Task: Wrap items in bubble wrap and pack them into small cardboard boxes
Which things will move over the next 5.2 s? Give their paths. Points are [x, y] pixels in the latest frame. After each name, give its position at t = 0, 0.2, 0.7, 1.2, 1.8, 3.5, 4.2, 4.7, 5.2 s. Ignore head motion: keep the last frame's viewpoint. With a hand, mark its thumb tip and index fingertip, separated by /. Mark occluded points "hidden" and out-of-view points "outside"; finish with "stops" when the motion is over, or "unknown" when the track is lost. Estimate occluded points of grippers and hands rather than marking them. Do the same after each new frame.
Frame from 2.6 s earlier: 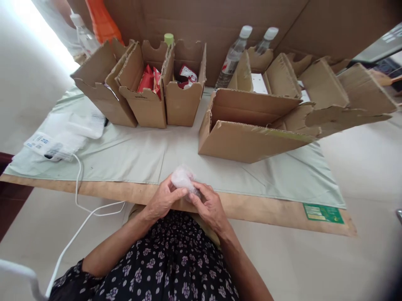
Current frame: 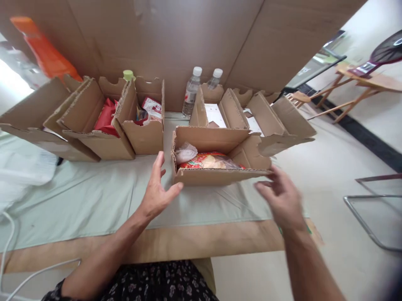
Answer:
rolled bubble wrap: [186, 153] [179, 156] [144, 175] [149, 198] [147, 195] [157, 191] [166, 180] [174, 142] hidden
cardboard box with red and yellow snack bag: [217, 159] [207, 162] [176, 181] [170, 183] [163, 176] [174, 173] [178, 159] [186, 133] [183, 118]
left hand: [180, 181]/[163, 152] [185, 186]/[169, 156] [151, 211]/[141, 188] [150, 248]/[141, 220] [150, 247]/[155, 234] [154, 215]/[152, 210] [164, 200]/[158, 191] [171, 161]/[166, 151] [171, 154]/[166, 146]
right hand: [255, 176]/[261, 163] [226, 184]/[231, 175] [207, 213]/[212, 192] [207, 176]/[211, 154] [197, 168]/[199, 147] [194, 169]/[189, 159] [196, 174]/[191, 155] [207, 166]/[202, 154] [192, 168]/[195, 154]

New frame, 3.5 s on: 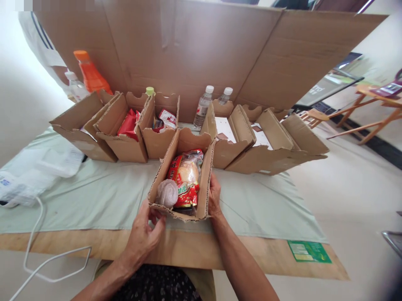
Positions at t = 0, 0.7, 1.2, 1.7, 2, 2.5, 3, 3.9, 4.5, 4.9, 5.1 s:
rolled bubble wrap: [167, 193] [176, 184] [186, 149] hidden hidden hidden hidden hidden hidden hidden hidden
cardboard box with red and yellow snack bag: [184, 177] [190, 164] [198, 142] [196, 128] stops
cardboard box with maroon and white pouch: [160, 125] [160, 125] [160, 125] [160, 125] [160, 125] [160, 125] [160, 125] [157, 124] [173, 194] [184, 194] [196, 183]
left hand: [162, 216]/[160, 211] [172, 203]/[167, 194] [181, 167]/[177, 158] [182, 161]/[177, 153] [184, 164]/[177, 153] [175, 176]/[175, 165] [175, 176]/[177, 166] [170, 171]/[164, 159] [121, 198]/[115, 183] [137, 194]/[141, 180] [150, 192]/[151, 177]
right hand: [203, 177]/[198, 167] [205, 181]/[201, 163] [216, 174]/[211, 163] [201, 175]/[204, 163] [193, 179]/[198, 163] [200, 176]/[197, 170] [229, 144]/[225, 139] [169, 132]/[164, 132] [229, 215]/[223, 209] [197, 248]/[216, 214] unknown

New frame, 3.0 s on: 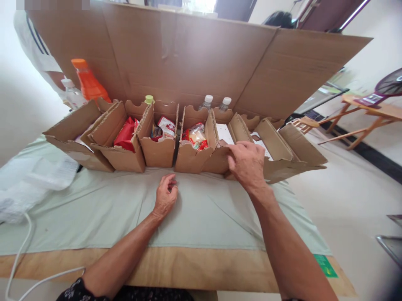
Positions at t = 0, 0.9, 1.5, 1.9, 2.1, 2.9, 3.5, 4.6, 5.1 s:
cardboard box with maroon and white pouch: [160, 136] [158, 135] [176, 209] [185, 208] [197, 194] [219, 181] [218, 183] [217, 175] [217, 175]
bubble wrap strip: hidden hidden hidden hidden hidden hidden hidden [44, 171] [35, 174]
left hand: [174, 187]/[176, 176] [169, 181]/[162, 168] [117, 215]/[111, 197] [135, 210]/[139, 193] [149, 207]/[150, 190] [178, 203]/[174, 189] unknown
right hand: [229, 155]/[225, 149] [169, 143]/[164, 142] [235, 236]/[229, 230] [200, 269]/[218, 229] unknown

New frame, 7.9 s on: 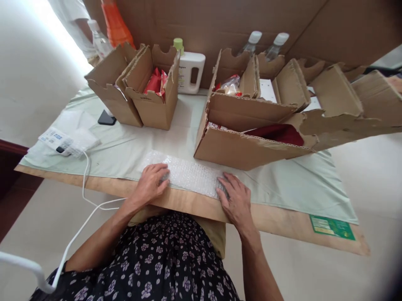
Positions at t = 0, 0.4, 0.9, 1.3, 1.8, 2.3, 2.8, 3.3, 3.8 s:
bubble wrap strip: [187, 175] [189, 175] [186, 189] [179, 186] [169, 166] [169, 163] [169, 169] [170, 169] [172, 166]
left hand: [167, 177]/[170, 171] [149, 169]/[146, 164] [152, 151]/[154, 139] [165, 170]/[170, 161] [165, 184]/[166, 172] [163, 175]/[159, 158] [162, 186]/[166, 178] [163, 188]/[164, 176] [161, 172]/[162, 164]
right hand: [219, 186]/[217, 178] [229, 181]/[232, 176] [211, 209]/[216, 188] [194, 216]/[191, 201] [187, 176]/[187, 160] [185, 187]/[175, 182] [181, 184]/[177, 178] [179, 186]/[171, 183] [179, 178]/[174, 171]

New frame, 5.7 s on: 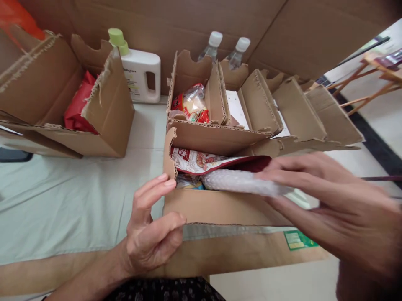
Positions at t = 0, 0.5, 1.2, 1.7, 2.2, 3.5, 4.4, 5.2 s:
cardboard box with maroon and white pouch: [223, 180] [220, 183] [220, 184] [218, 170] [142, 214] [114, 177] [131, 97] [131, 97]
bubble wrap strip: [245, 182] [218, 181] [209, 179] [211, 173] [152, 209] [145, 164] [154, 95] [154, 95]
left hand: [173, 217]/[184, 219] [173, 219]/[182, 223] [173, 217]/[180, 218] [182, 197]/[159, 159] [119, 249]/[104, 208] [142, 274]/[113, 256] [159, 188]/[150, 162] [131, 219]/[136, 207]
right hand: [266, 186]/[259, 181] [238, 182]/[236, 182] [227, 177]/[229, 177] [242, 201]/[244, 185] [205, 245]/[205, 214] [155, 175]/[154, 154] [171, 166]/[165, 162] [72, 138]/[68, 124]

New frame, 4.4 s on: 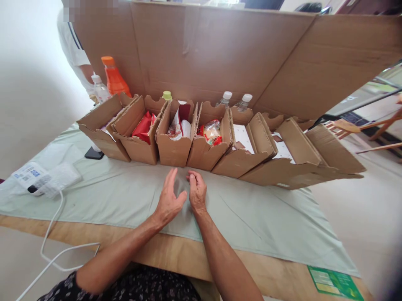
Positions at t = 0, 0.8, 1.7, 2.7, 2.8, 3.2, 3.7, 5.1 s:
cardboard box with red packets: [143, 130] [142, 129] [174, 214] [211, 170] [211, 167] [205, 171] stops
bubble wrap sheet: hidden [85, 140] [85, 140] [85, 140] [85, 140] [85, 140] [87, 140] [160, 218]
left hand: [181, 190]/[177, 169] [158, 210]/[163, 200] [138, 216]/[137, 197] [166, 198]/[162, 178] [156, 194]/[151, 176] [97, 177]/[88, 165] [103, 155]/[100, 144] [143, 217]/[144, 211]
right hand: [192, 175]/[187, 172] [139, 146]/[138, 138] [201, 265]/[212, 231] [215, 207]/[218, 202] [215, 207]/[218, 202] [214, 205]/[219, 202] [214, 204]/[219, 201] [161, 245]/[171, 220]

